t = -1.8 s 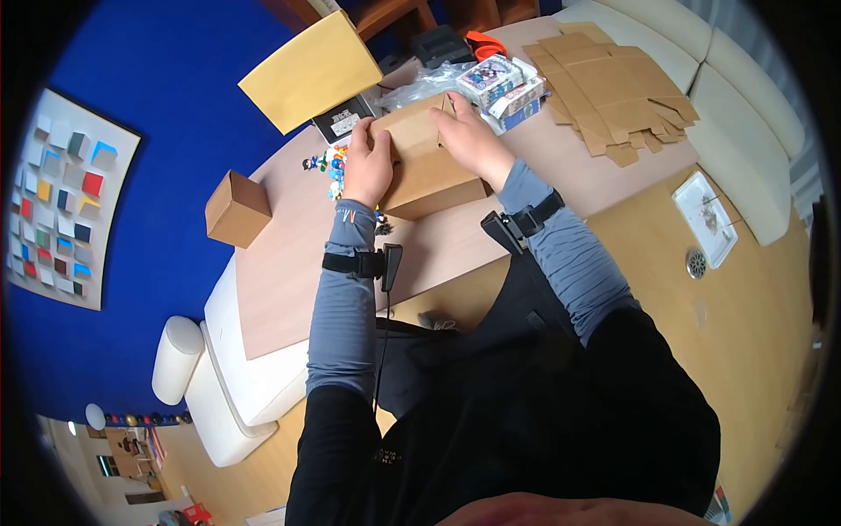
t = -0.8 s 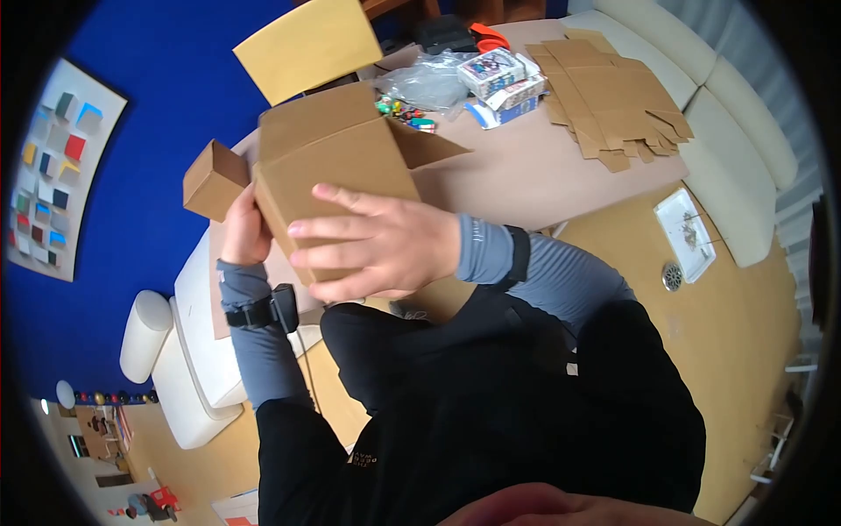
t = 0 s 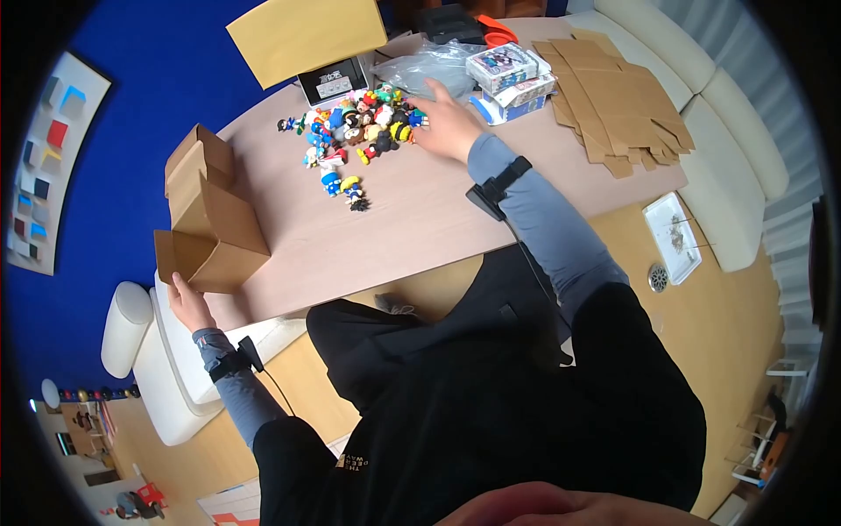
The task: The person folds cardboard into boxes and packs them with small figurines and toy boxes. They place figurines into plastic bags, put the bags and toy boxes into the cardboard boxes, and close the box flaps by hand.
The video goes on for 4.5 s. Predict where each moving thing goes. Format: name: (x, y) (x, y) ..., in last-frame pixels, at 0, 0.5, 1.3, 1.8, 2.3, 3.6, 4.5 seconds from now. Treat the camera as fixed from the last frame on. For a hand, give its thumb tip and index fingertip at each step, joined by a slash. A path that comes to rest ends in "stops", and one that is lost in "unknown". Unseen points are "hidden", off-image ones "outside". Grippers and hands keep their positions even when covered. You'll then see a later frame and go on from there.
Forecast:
small clear plastic bag: hidden (403, 79) (371, 93) (365, 112) (377, 131) (390, 100) (384, 125)
Mickey Mouse figurine: (376, 146) (376, 146) (376, 146) hidden hidden (356, 125) (370, 121)
left hand: (173, 275)/(173, 267) (181, 255)/(173, 255) (358, 117)/(357, 113) (355, 122)/(349, 114) (374, 130)/(374, 128) (355, 133)/(349, 128) (366, 127)/(367, 128)
right hand: (419, 131)/(412, 101) (412, 100)/(413, 82) (403, 104)/(403, 92) (386, 139)/(387, 126) (383, 142)/(380, 134) (401, 106)/(408, 106) (385, 127)/(388, 125)

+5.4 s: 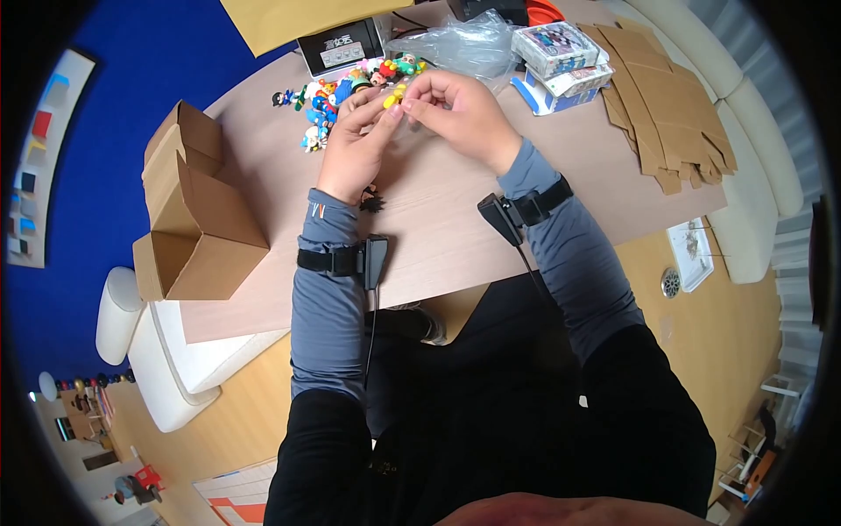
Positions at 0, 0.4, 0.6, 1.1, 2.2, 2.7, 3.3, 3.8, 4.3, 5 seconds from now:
small clear plastic bag: (409, 116) (408, 124) (401, 130) (450, 105) (413, 120) (416, 122) (414, 130) (423, 130) (401, 130) (412, 129)
Mickey Mouse figurine: (397, 101) (394, 111) (398, 128) (451, 113) (424, 135) (426, 137) (414, 150) (441, 165) (420, 156) (429, 149)
blue Donald Duck figurine: hidden hidden hidden (337, 172) (376, 106) (391, 102) (410, 122) (417, 140) (399, 143) (407, 140)
left hand: (397, 111)/(395, 91) (391, 111)/(388, 92) (393, 117)/(391, 96) (336, 134)/(320, 147) (358, 99)/(363, 100) (392, 113)/(383, 102) (397, 133)/(402, 108) (399, 123)/(396, 115) (378, 101)/(369, 91) (380, 107)/(384, 112)
right hand: (405, 107)/(406, 108) (400, 109)/(406, 115) (399, 120)/(402, 129) (447, 63)/(445, 80) (404, 107)/(411, 120) (405, 106)/(414, 118) (415, 91)/(413, 104) (427, 82)/(420, 95) (406, 101)/(402, 102) (406, 97)/(400, 102)

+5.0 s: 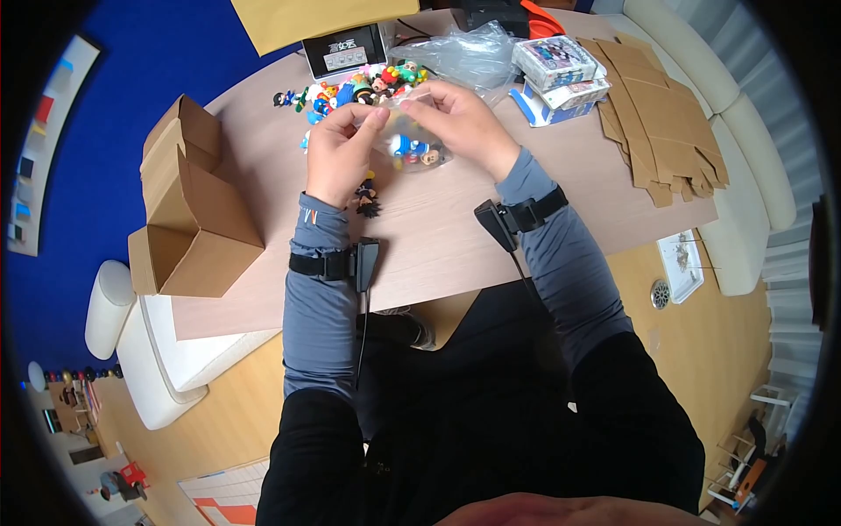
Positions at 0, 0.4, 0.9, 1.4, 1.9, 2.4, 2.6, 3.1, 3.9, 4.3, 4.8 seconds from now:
small clear plastic bag: (411, 135) (421, 140) (387, 127) (404, 130) (399, 122) (392, 116) (370, 104) (356, 102) (398, 149) (384, 115) hidden
Mickey Mouse figurine: (427, 156) (434, 158) (405, 151) (420, 148) (414, 125) (406, 113) (387, 103) (367, 96) (409, 162) (398, 129) hidden
blue Donald Duck figurine: (406, 146) (415, 152) (383, 138) (394, 129) (385, 126) (378, 122) (356, 111) (345, 103) (393, 140) (386, 104) hidden
gray and white BRICKS toy box: (555, 62) (555, 62) (555, 62) (555, 62) (554, 57) (540, 36) (469, 28) (443, 105) (432, 125) (435, 103) (420, 123)
left hand: (382, 113)/(385, 118) (393, 119)/(397, 123) (361, 105)/(362, 104) (413, 137)/(407, 126) (404, 133)/(395, 122) (395, 125)/(386, 119) (381, 111)/(377, 109) (355, 104)/(361, 104) (403, 149)/(410, 139) (373, 112)/(370, 99) (391, 125)/(390, 111)
right hand: (408, 104)/(402, 109) (406, 115)/(400, 120) (398, 134)/(396, 124) (403, 115)/(406, 104) (499, 72)/(513, 41) (528, 52)/(531, 44) (504, 33)/(501, 17) (467, 133)/(453, 80) (462, 135)/(418, 96) (460, 123)/(429, 73) (447, 139)/(406, 93)

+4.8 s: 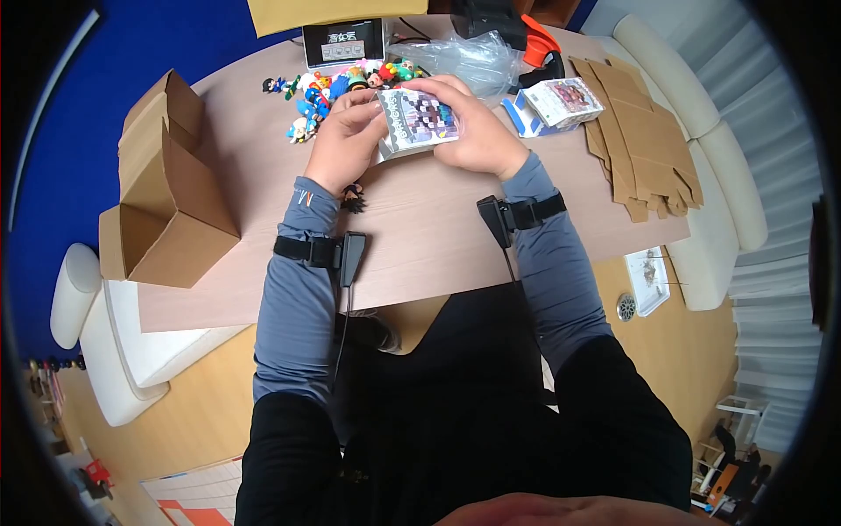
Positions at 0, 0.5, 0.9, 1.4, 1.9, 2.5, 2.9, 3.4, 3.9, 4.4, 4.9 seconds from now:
gray and white BRICKS toy box: (419, 121) (418, 119) (410, 128) (424, 103) (423, 105) (419, 112) (423, 106) (421, 97) (415, 99) (391, 100) (406, 126)
left hand: (387, 120)/(387, 106) (374, 106)/(367, 102) (376, 116)/(367, 106) (384, 106)/(379, 91) (383, 105)/(378, 94) (379, 108)/(374, 103) (382, 108)/(382, 91) (373, 94)/(374, 80) (393, 101)/(390, 91) (385, 108)/(357, 69) (408, 131)/(397, 93)
right hand: (444, 140)/(410, 89) (442, 141)/(412, 87) (435, 146)/(402, 95) (443, 130)/(427, 74) (440, 130)/(425, 76) (439, 131)/(424, 91) (439, 130)/(425, 82) (429, 132)/(431, 70) (421, 134)/(425, 70) (419, 122)/(421, 82) (418, 152)/(417, 130)

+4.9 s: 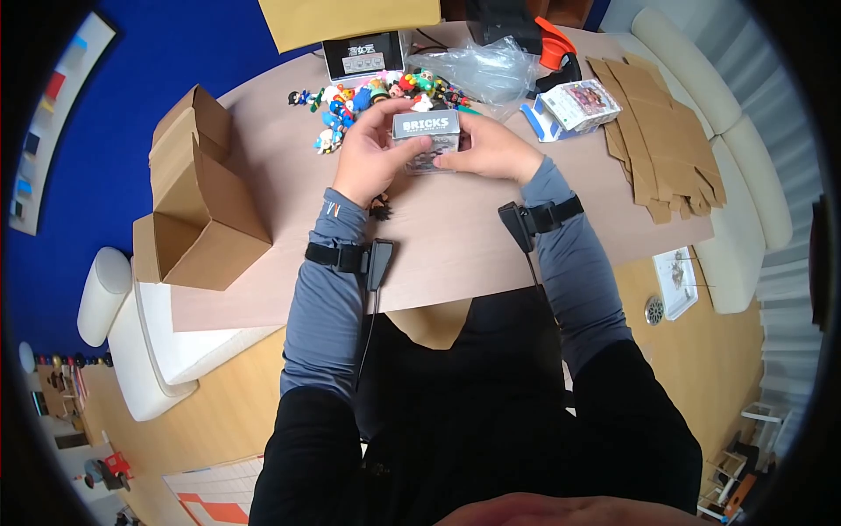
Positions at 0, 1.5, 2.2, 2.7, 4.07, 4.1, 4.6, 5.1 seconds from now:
gray and white BRICKS toy box: (426, 137) (191, 196) (194, 208) stops
small clear plastic bag: hidden hidden hidden (466, 74) (438, 125) (437, 123) (436, 113) (514, 105)
left hand: (427, 142)/(416, 105) (203, 204)/(194, 187) (450, 161)/(446, 158) (436, 131)/(436, 133) (430, 133)/(430, 114) (429, 133)/(428, 113) (408, 121)/(402, 106) (392, 165)/(364, 163)
right hand: (439, 161)/(438, 139) (449, 128)/(444, 121) (464, 113)/(465, 84) (453, 120)/(459, 85) (441, 122)/(450, 119) (441, 121)/(451, 119) (450, 113)/(457, 120) (523, 81)/(521, 89)

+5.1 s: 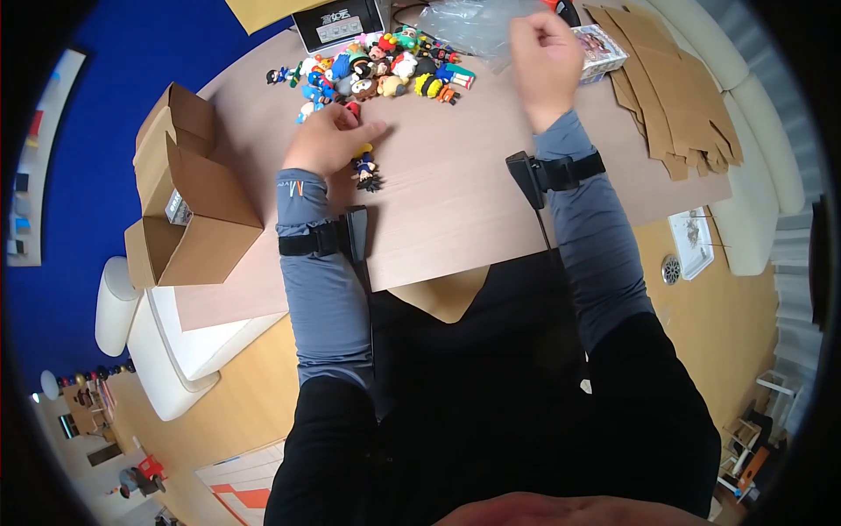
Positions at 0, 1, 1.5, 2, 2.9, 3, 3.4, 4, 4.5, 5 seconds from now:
small clear plastic bag: (507, 53) (418, 67) (419, 94) (435, 78) (440, 58) (445, 51) (454, 60) (428, 85) (429, 91) (437, 80)
black-haired figurine with yellow base: (367, 168) (393, 82) (410, 82) (430, 90) (442, 67) (450, 65) (460, 68) (435, 106) (433, 116) (443, 97)
yellow and black striped figurine: (428, 87) (428, 87) (428, 87) (428, 87) (428, 87) (428, 87) (428, 87) (417, 102) (407, 115) (353, 63)
left hand: (379, 131)/(349, 133) (393, 73)/(375, 71) (420, 94)/(406, 74) (426, 105)/(423, 86) (388, 77)/(382, 58) (393, 77)/(388, 65) (401, 96)/(397, 83) (407, 107)/(398, 91) (416, 127)/(406, 111) (371, 66)/(352, 53)
right hand: (514, 25)/(513, 34) (428, 72)/(438, 82) (426, 81)/(432, 88) (429, 64)/(425, 74) (459, 41)/(459, 54) (468, 33)/(467, 47) (471, 29)/(466, 43) (430, 63)/(434, 77) (423, 69)/(427, 82) (430, 64)/(433, 77)

